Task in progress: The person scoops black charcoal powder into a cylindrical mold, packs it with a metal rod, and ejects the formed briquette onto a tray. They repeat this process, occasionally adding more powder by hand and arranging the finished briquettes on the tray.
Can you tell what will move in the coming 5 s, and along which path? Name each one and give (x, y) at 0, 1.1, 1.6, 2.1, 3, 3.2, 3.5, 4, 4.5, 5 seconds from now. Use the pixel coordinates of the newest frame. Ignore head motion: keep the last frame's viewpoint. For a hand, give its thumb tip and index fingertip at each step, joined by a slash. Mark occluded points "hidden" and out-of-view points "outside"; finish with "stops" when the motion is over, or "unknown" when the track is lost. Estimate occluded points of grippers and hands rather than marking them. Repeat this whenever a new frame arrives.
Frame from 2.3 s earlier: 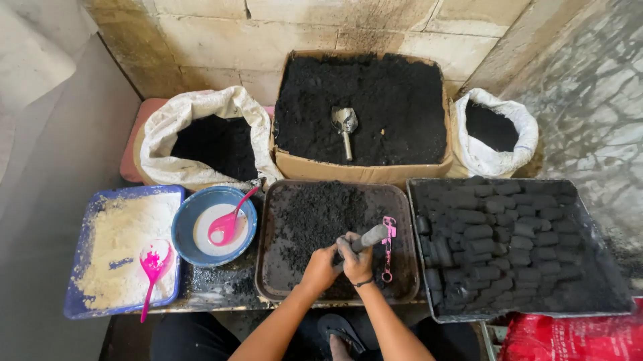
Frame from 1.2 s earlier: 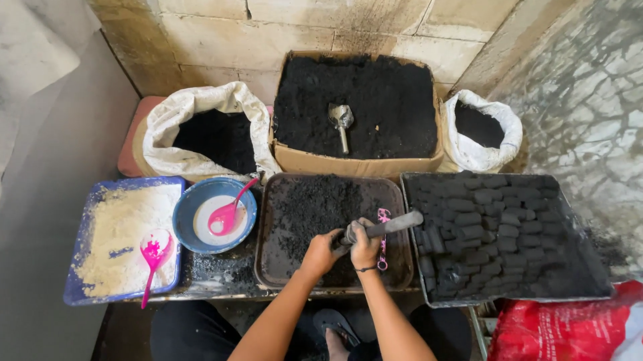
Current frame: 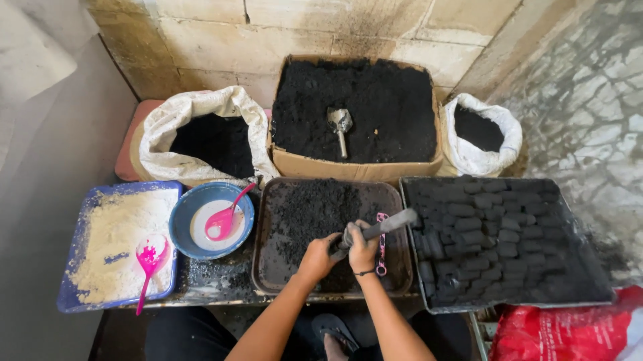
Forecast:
long dark metal rod: (376, 231) (369, 240) (365, 237) (375, 236) (353, 247) (354, 246) (351, 244) (349, 245) (340, 234) (339, 230)
left hand: (344, 253)/(345, 237) (342, 255)/(343, 237) (340, 252)/(342, 235) (343, 253)/(344, 236) (339, 253)/(341, 236) (339, 251)/(343, 237) (337, 250)/(342, 238) (336, 252)/(336, 249) (338, 252)/(337, 251) (338, 252)/(334, 256)
right hand: (350, 225)/(354, 239) (343, 230)/(348, 247) (341, 227)/(347, 243) (349, 227)/(353, 243) (332, 237)/(342, 252) (332, 236)/(340, 250) (330, 234)/(339, 249) (329, 236)/(338, 250) (326, 233)/(333, 245) (326, 230)/(331, 241)

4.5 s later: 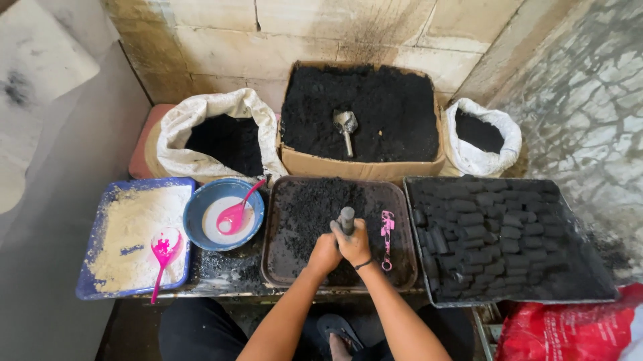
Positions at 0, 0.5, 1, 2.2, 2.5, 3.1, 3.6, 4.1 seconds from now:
long dark metal rod: (347, 225) (346, 222) (343, 222) (372, 213) (364, 223) (359, 224) (386, 210) (381, 222)
left hand: (344, 246)/(343, 245) (344, 245)/(341, 249) (343, 244)/(339, 248) (350, 247)/(350, 231) (347, 247)/(345, 234) (344, 247)/(343, 238) (350, 244)/(349, 229) (350, 246)/(349, 229)
right hand: (333, 224)/(340, 236) (333, 222)/(338, 233) (331, 224)/(336, 231) (349, 215)/(354, 227) (342, 221)/(350, 232) (341, 221)/(348, 233) (362, 206)/(365, 211) (354, 217)/(358, 230)

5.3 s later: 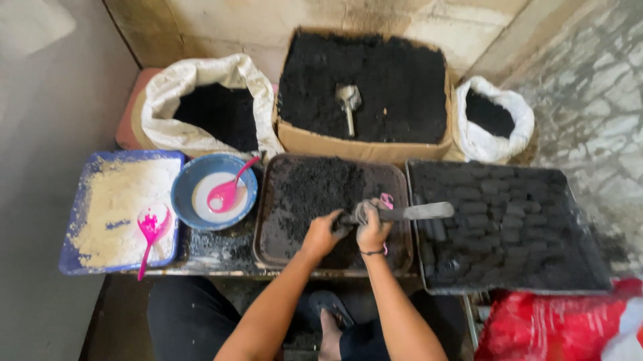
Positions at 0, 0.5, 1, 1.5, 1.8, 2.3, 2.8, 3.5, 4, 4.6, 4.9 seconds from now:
long dark metal rod: (396, 215) (369, 220) (370, 221) (369, 216) (356, 217) (360, 217) (355, 211) (350, 200) (364, 197) (354, 208) (354, 203)
left hand: (343, 229)/(342, 211) (344, 233)/(345, 213) (347, 222)/(346, 208) (343, 226)/(347, 207) (340, 232)/(338, 223) (340, 226)/(343, 221) (344, 224)/(343, 220) (343, 225)/(343, 225) (348, 226)/(349, 216) (339, 223)/(336, 230) (343, 226)/(346, 213)
right hand: (365, 201)/(367, 217) (345, 212)/(350, 225) (346, 210)/(347, 220) (347, 204)/(354, 220) (338, 207)/(341, 221) (340, 205)/(351, 223) (338, 201)/(348, 218) (332, 198)/(346, 216) (343, 196)/(354, 211) (337, 204)/(348, 218) (337, 201)/(348, 217)

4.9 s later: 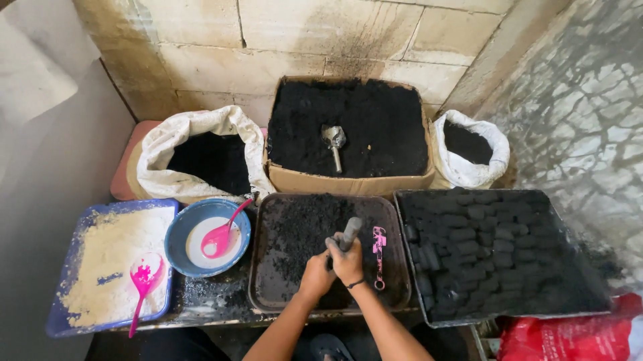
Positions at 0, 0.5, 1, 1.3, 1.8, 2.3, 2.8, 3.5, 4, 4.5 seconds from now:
long dark metal rod: (346, 241) (356, 227) (347, 240) (354, 239) (383, 233) (374, 243) (371, 244) (373, 240) (362, 262) (350, 253)
left hand: (337, 263)/(340, 250) (341, 266)/(342, 256) (335, 262)/(332, 267) (339, 263)/(339, 254) (340, 267)/(340, 249) (341, 269)/(340, 250) (341, 265)/(340, 249) (340, 267)/(340, 248) (340, 268)/(339, 248) (335, 269)/(334, 253)
right hand: (329, 240)/(341, 254) (337, 227)/(350, 242) (328, 241)/(341, 253) (334, 239)/(345, 251) (356, 226)/(362, 237) (349, 237)/(351, 250) (347, 241)/(356, 252) (348, 235)/(351, 249) (340, 249)/(343, 263) (331, 246)/(338, 259)

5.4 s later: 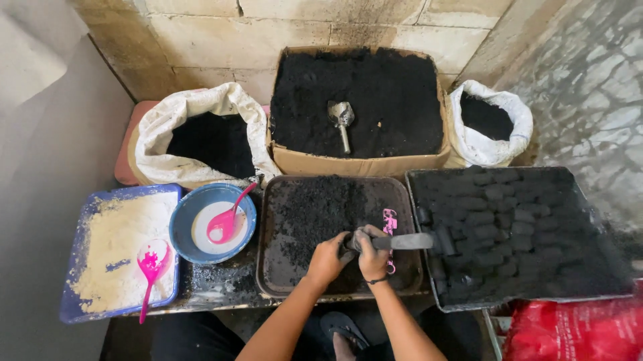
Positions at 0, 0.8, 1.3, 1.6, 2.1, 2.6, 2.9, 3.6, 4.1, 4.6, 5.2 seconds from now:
long dark metal rod: (388, 243) (386, 220) (381, 224) (381, 224) (381, 224) (381, 224) (387, 233) (408, 221) (416, 226) (384, 308) (390, 317)
cylindrical metal mold: (346, 251) (346, 249) (342, 251) (340, 253) (367, 237) (350, 227) (345, 227) (340, 225) (339, 213) (344, 194) (356, 206)
left hand: (350, 256)/(350, 235) (352, 257)/(343, 240) (351, 256)/(344, 240) (350, 258)/(342, 243) (334, 231)/(343, 233) (349, 226)/(357, 234) (343, 221)/(352, 231) (350, 230)/(350, 231) (342, 211)/(349, 219) (351, 192)/(357, 203) (364, 211)/(367, 221)
right hand: (360, 232)/(365, 245) (381, 227)/(387, 230) (348, 251)/(353, 225) (344, 252)/(349, 239) (384, 216)/(385, 213) (385, 225)/(388, 225) (387, 255)/(397, 250) (400, 226)/(403, 219) (418, 209)/(405, 215) (369, 251)/(360, 267) (373, 259)/(368, 275)

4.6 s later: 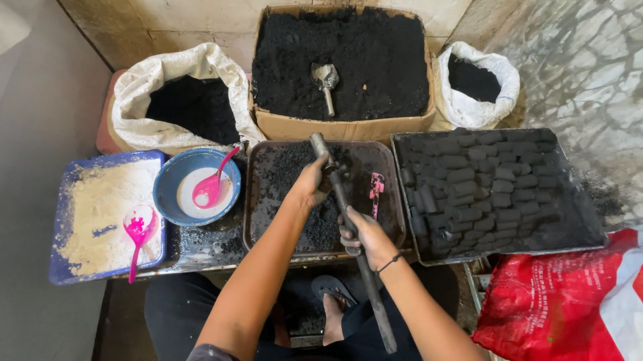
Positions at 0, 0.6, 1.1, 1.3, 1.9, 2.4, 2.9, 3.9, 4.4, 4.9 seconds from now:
long dark metal rod: (360, 256) (368, 266) (365, 274) (364, 273) (366, 265) (366, 271) (367, 266) (360, 271) (368, 240) (377, 206)
cylindrical metal mold: (323, 152) (337, 167) (341, 182) (340, 185) (344, 194) (348, 198) (349, 202) (340, 204) (280, 167) (344, 191)
left hand: (330, 150)/(336, 162) (345, 172)/(349, 181) (351, 189)/(354, 198) (355, 192)/(355, 204) (356, 200)/(353, 210) (362, 205)/(354, 214) (370, 213)/(362, 221) (357, 216)/(346, 220) (296, 178)/(283, 181) (351, 209)/(338, 207)
right hand: (345, 204)/(338, 220) (352, 214)/(347, 230) (349, 220)/(346, 233) (348, 219)/(345, 231) (350, 225)/(352, 228) (345, 237)/(357, 234) (342, 235)/(352, 231) (331, 238)/(337, 232) (342, 196)/(351, 199) (368, 184)/(376, 172)

